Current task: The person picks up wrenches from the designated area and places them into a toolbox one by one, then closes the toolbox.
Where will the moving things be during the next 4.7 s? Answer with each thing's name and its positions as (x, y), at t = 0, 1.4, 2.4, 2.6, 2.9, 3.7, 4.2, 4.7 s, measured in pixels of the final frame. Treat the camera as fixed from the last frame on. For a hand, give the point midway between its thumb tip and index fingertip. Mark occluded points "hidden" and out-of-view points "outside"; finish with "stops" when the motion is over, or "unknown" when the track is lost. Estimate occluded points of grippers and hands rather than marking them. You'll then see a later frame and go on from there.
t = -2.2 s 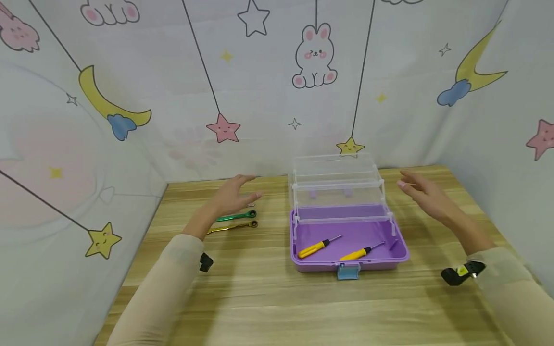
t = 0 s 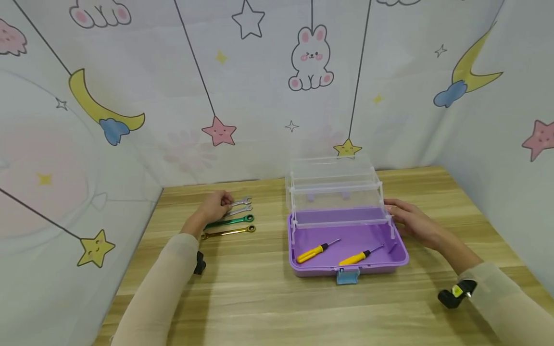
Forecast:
silver wrench: (232, 203) (231, 198) (248, 191) (253, 190) (269, 191) (312, 198) (327, 203) (330, 209)
left hand: (229, 203) (229, 198) (244, 195) (249, 194) (263, 195) (303, 201) (319, 206) (323, 211)

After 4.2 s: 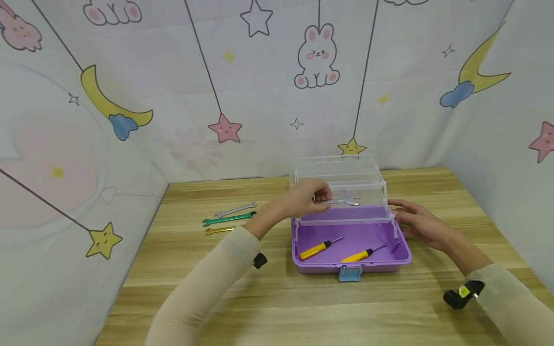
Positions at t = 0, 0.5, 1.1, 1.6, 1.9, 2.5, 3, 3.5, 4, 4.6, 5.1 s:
silver wrench: (332, 201) (334, 207) (333, 211) (333, 216) stops
left hand: (323, 203) (327, 209) (328, 212) (329, 214) (329, 212) (306, 201) (280, 192) (263, 190) (246, 191) (236, 196) (234, 204)

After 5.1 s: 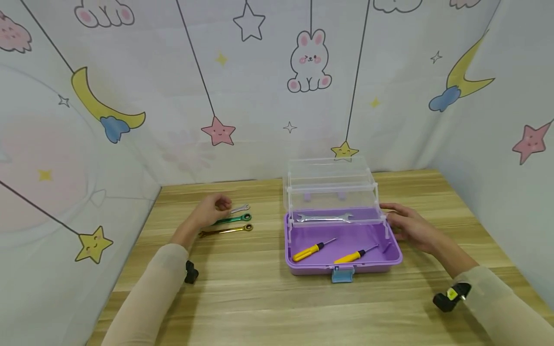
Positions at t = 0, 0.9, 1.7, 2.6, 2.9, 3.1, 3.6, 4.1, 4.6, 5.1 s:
silver wrench: (230, 211) (230, 211) (228, 209) (230, 203) (234, 201) (238, 199) (251, 195) (261, 193) (271, 195) (284, 195)
left hand: (228, 207) (227, 209) (227, 210) (230, 204) (234, 202) (239, 201) (249, 197) (259, 195) (269, 198) (281, 198)

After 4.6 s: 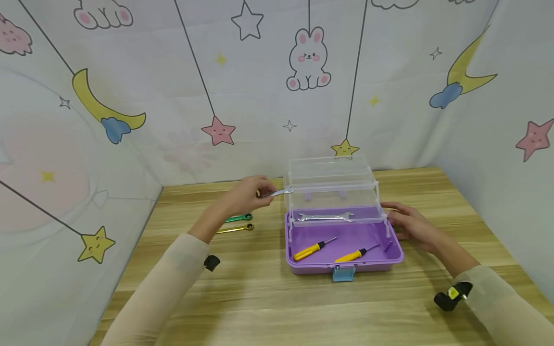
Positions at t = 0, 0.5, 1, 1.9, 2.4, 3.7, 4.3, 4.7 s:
silver wrench: (271, 194) (284, 194) (302, 194) (323, 204) (323, 210) stops
left hand: (269, 197) (281, 197) (299, 198) (321, 207) (322, 212) (291, 201) (264, 197) (248, 198)

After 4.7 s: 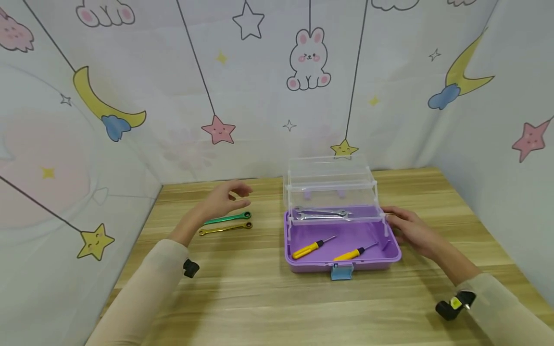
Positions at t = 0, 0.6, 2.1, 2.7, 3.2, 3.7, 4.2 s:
green ratchet wrench: (224, 219) (224, 219) (228, 218) (226, 217) (227, 216) (225, 211) (233, 203)
left hand: (248, 197) (229, 206) (226, 217) (225, 218) (224, 218) (223, 213) (231, 206)

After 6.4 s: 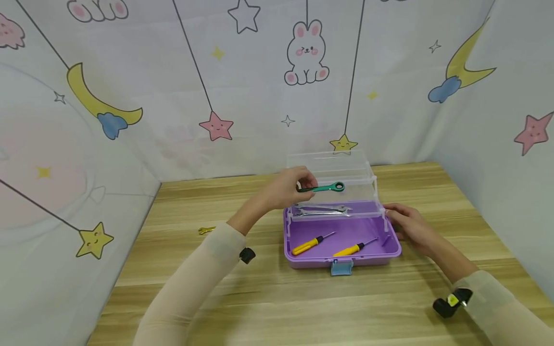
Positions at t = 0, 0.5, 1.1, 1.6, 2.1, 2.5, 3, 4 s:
green ratchet wrench: (317, 188) (325, 192) (327, 198) (329, 203) (328, 206) stops
left hand: (309, 192) (320, 194) (323, 199) (326, 204) (326, 207) (323, 205) (292, 191) (239, 202)

